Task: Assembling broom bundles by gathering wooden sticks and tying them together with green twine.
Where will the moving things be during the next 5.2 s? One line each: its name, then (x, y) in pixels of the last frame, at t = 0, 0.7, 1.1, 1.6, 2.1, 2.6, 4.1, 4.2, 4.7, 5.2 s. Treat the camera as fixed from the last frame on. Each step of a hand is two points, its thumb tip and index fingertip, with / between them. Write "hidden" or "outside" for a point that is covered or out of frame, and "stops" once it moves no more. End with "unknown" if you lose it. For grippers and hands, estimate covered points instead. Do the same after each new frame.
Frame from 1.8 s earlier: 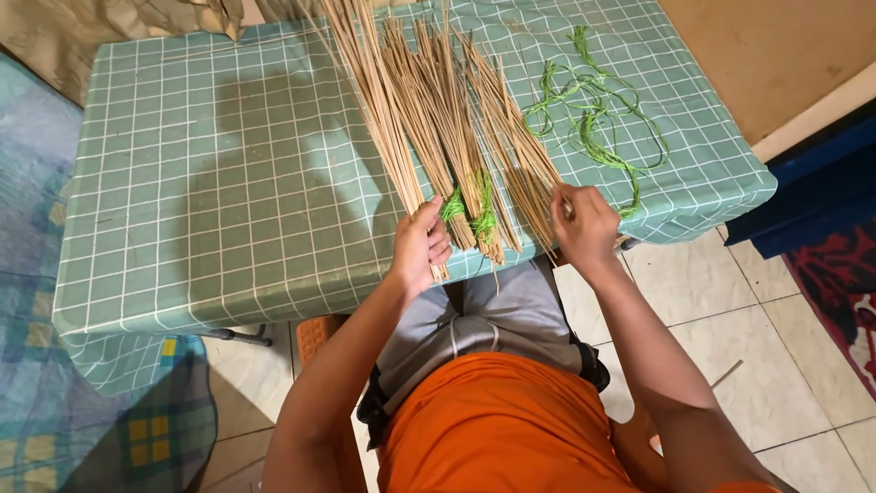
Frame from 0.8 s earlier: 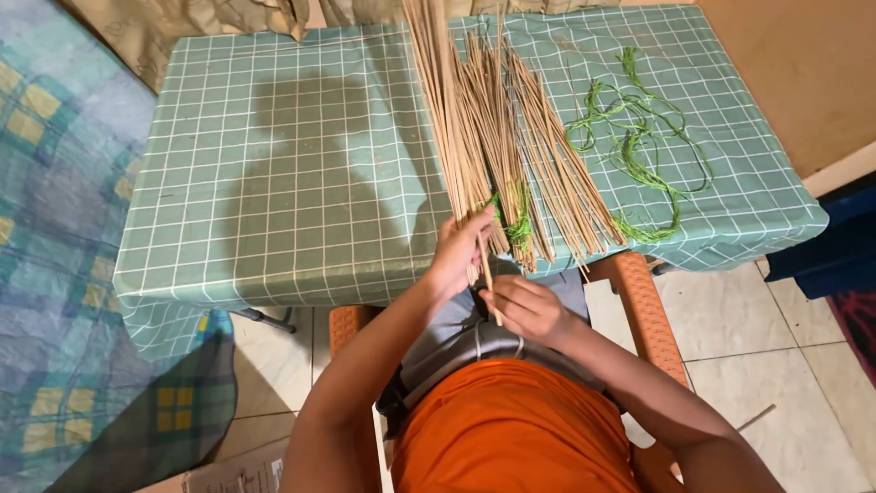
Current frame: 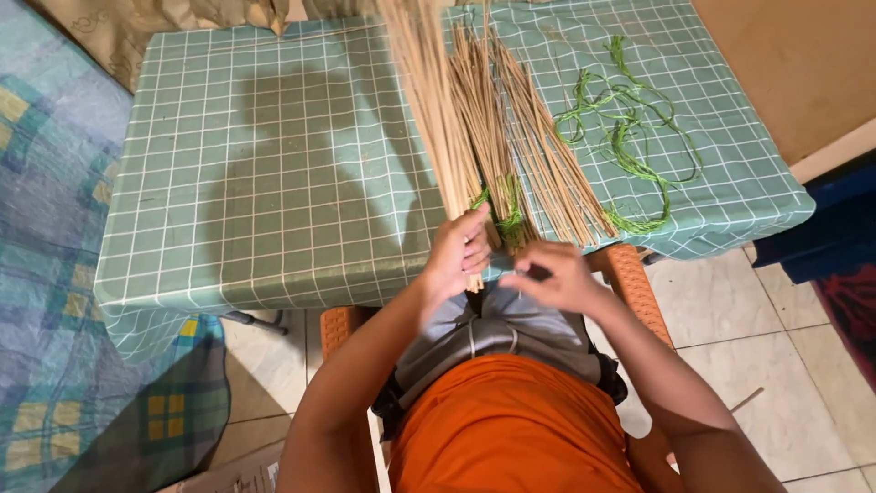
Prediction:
bundle of long wooden sticks: (438, 123) (408, 122) (424, 128) (442, 132) (422, 138) (444, 135) (419, 117) (429, 119) (428, 126) (436, 136)
left hand: (482, 201)/(465, 236) (463, 190)/(449, 223) (468, 192)/(463, 223) (479, 195)/(476, 228) (461, 191)/(452, 221) (483, 205)/(469, 232) (465, 193)/(459, 222) (468, 188)/(473, 219) (491, 209)/(476, 214) (482, 194)/(478, 231)
right hand: (505, 280)/(522, 276) (595, 242)/(585, 222) (559, 224)/(567, 212) (477, 280)/(487, 267) (474, 313)/(480, 280) (485, 290)/(498, 279) (556, 255)/(560, 271) (527, 278)/(531, 291) (482, 322)/(482, 320) (485, 297)/(486, 300)

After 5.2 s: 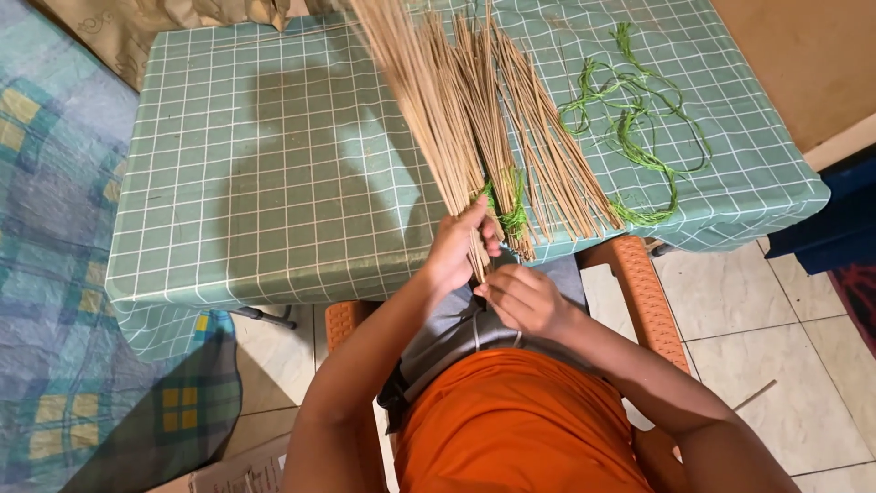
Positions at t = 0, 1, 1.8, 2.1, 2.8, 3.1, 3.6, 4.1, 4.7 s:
bundle of long wooden sticks: (437, 130) (413, 121) (418, 121) (422, 119) (408, 127) (405, 128) (445, 135) (408, 124) (413, 126)
left hand: (484, 188)/(480, 225) (462, 185)/(452, 215) (464, 188)/(455, 214) (466, 186)/(462, 215) (465, 181)/(461, 215) (450, 178)/(449, 210) (482, 195)/(472, 223) (460, 187)/(450, 215) (462, 189)/(452, 215)
right hand: (488, 292)/(489, 294) (539, 210)/(536, 204) (561, 201)/(555, 191) (547, 230)/(543, 227) (482, 300)/(472, 295) (475, 319)/(461, 294) (481, 293)/(489, 248) (534, 260)/(533, 224) (528, 271)/(526, 232)

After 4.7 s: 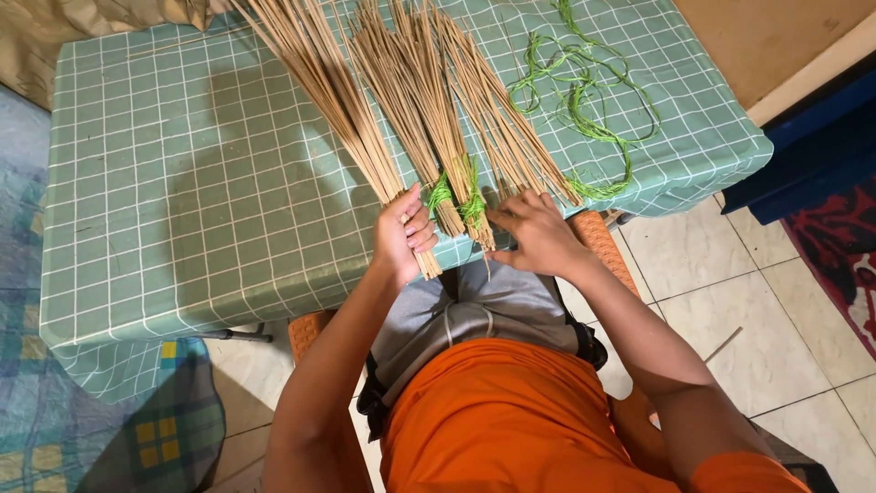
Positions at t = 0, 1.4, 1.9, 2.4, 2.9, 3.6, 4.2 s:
bundle of long wooden sticks: (355, 123) (364, 131) (386, 138) (389, 134) (395, 131) (381, 127) (376, 124)
left hand: (415, 183)/(408, 212) (431, 182)/(419, 211) (439, 189)/(430, 223) (446, 192)/(433, 225) (446, 198)/(433, 230) (433, 190)/(423, 218) (428, 190)/(417, 218)
right hand: (495, 258)/(489, 219) (454, 284)/(459, 286) (451, 284)/(458, 268) (444, 287)/(456, 264) (455, 298)/(462, 275) (453, 241)/(443, 220) (494, 231)/(477, 201)

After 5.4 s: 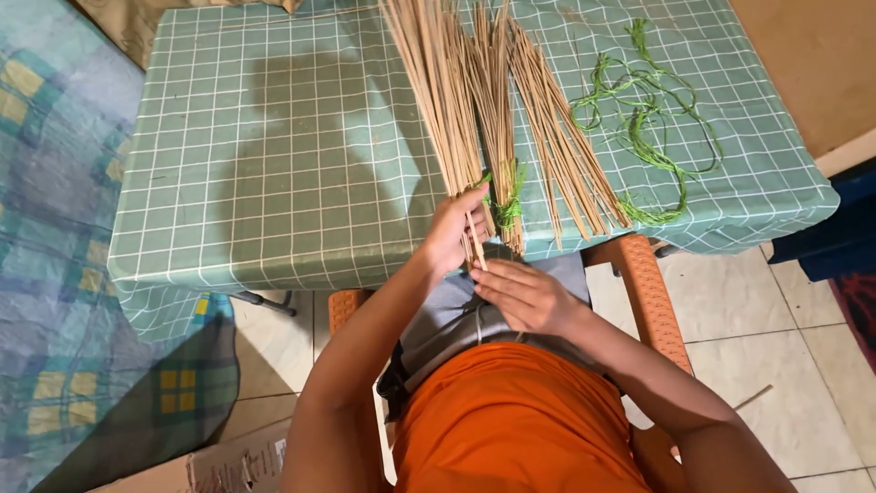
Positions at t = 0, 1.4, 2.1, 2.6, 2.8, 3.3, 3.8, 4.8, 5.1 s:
bundle of long wooden sticks: (446, 120) (448, 121) (417, 115) (453, 118) (470, 113) (425, 105) (453, 109) (447, 105) (446, 106)
left hand: (484, 181)/(468, 208) (485, 186)/(467, 213) (469, 170)/(452, 202) (486, 168)/(489, 199) (504, 169)/(496, 198) (478, 152)/(478, 182) (485, 162)/(473, 188) (486, 172)/(472, 192) (486, 172)/(472, 192)
right hand: (493, 294)/(478, 292) (507, 261)/(500, 235) (567, 217)/(567, 220) (524, 269)/(525, 270) (502, 266)/(504, 267) (491, 250)/(488, 238) (477, 254)/(485, 217) (587, 194)/(592, 173) (593, 179)/(597, 180)

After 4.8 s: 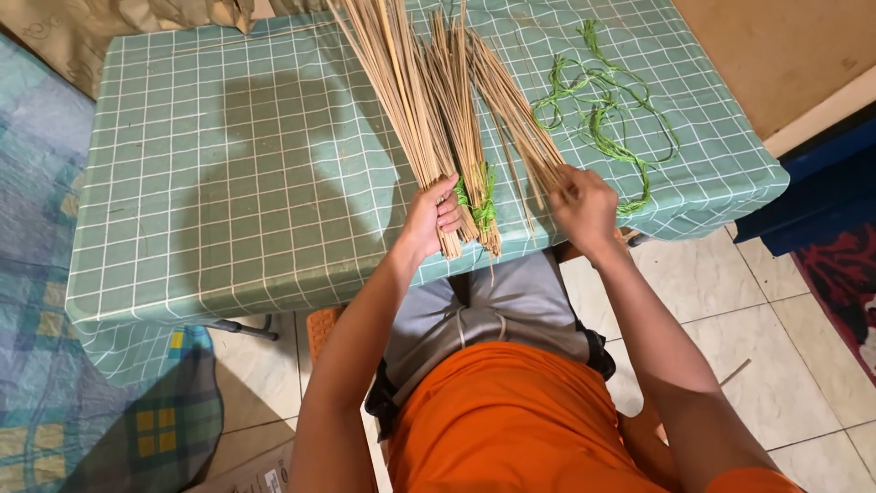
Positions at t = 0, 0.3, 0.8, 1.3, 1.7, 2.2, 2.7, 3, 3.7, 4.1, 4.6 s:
bundle of long wooden sticks: (409, 115) (408, 117) (411, 117) (414, 116) (401, 123) (422, 128) (355, 126) (300, 176) (322, 191) (315, 191) (344, 185)
green twine: (606, 145) (606, 145) (606, 145) (606, 145) (606, 145) (606, 145) (606, 145) (606, 145) (606, 145) (616, 157) (642, 94)
left hand: (454, 178)/(443, 199) (454, 178)/(443, 199) (454, 177)/(444, 198) (449, 171)/(471, 190) (437, 163)/(443, 200) (467, 183)/(459, 220) (483, 191)/(475, 220) (473, 198)/(480, 218) (467, 198)/(478, 201) (464, 194)/(476, 198) (483, 213)/(495, 220)
right hand: (555, 192)/(557, 171) (557, 177)/(561, 178) (563, 195)/(563, 199) (476, 286)/(474, 283) (455, 304)/(449, 282) (462, 284)/(470, 249) (471, 244)/(477, 185) (483, 233)/(486, 201) (599, 220)/(551, 188) (669, 201)/(643, 191) (635, 102)/(628, 94)

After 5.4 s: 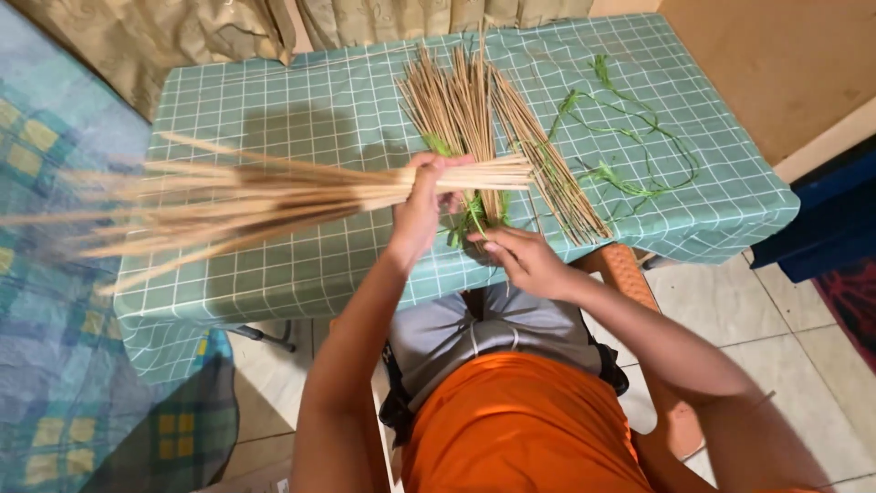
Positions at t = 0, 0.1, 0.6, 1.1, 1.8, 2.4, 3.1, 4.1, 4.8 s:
bundle of long wooden sticks: (294, 196) (280, 191) (284, 199) (278, 207) (272, 208) (247, 212) (241, 209) (230, 222) (261, 178)
green twine: (478, 215) (476, 211) (480, 191) (484, 188) (483, 196) (453, 198) (450, 201) (441, 193) (473, 240)
left hand: (437, 159)/(449, 168) (442, 161)/(451, 171) (458, 156)/(470, 165) (453, 164)/(433, 142) (461, 174)/(441, 146) (416, 165)/(389, 151) (436, 176)/(404, 169) (417, 169)/(393, 173) (457, 215)/(429, 205)
right hand: (490, 244)/(474, 240) (504, 229)/(485, 232) (496, 236)/(483, 231) (510, 245)/(493, 243) (482, 273)/(474, 273) (475, 289)/(470, 291) (572, 198)/(547, 205) (492, 251)/(479, 258) (510, 181)/(502, 182)

